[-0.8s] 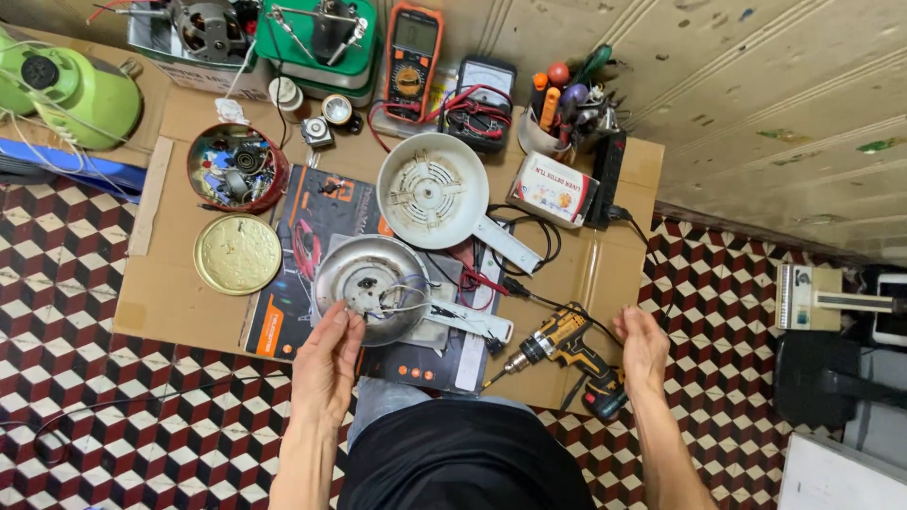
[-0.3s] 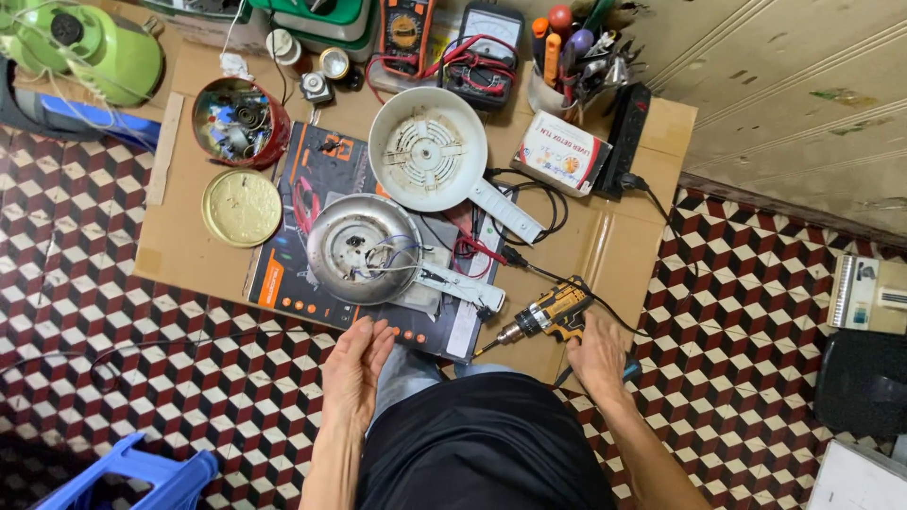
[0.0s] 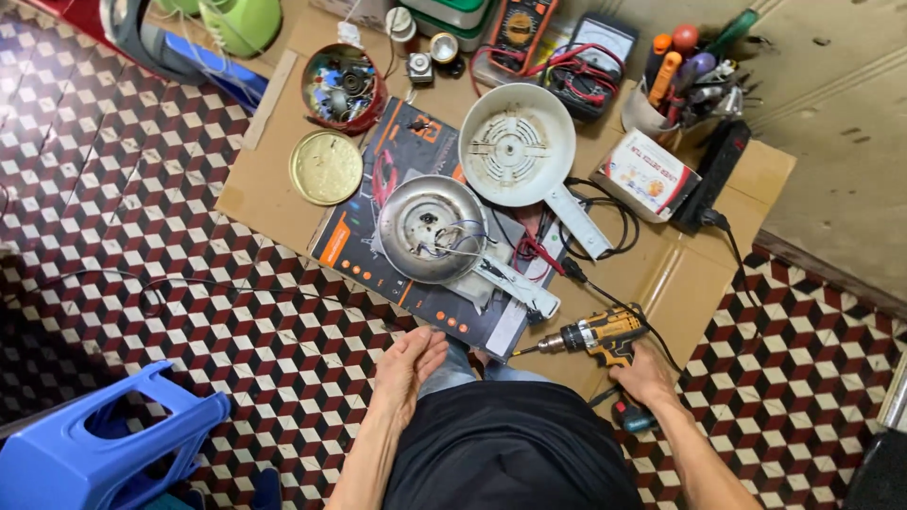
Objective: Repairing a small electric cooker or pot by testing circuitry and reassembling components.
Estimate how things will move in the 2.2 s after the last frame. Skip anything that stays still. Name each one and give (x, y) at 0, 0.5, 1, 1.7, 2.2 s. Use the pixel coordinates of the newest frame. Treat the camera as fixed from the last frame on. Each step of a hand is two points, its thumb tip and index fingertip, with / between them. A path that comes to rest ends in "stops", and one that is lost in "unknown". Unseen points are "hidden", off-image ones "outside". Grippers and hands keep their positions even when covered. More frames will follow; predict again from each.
yellow and black cordless drill: (614, 340) (612, 372) (726, 363) (621, 375) (615, 375)
left hand: (422, 331)/(432, 331) (420, 336)/(433, 337) (413, 299)/(430, 297) (427, 305)/(439, 303) (435, 301)/(450, 304)
right hand: (612, 373)/(622, 356) (613, 405)/(617, 401) (685, 401)/(658, 328) (587, 395)/(588, 380) (586, 397)/(585, 372)

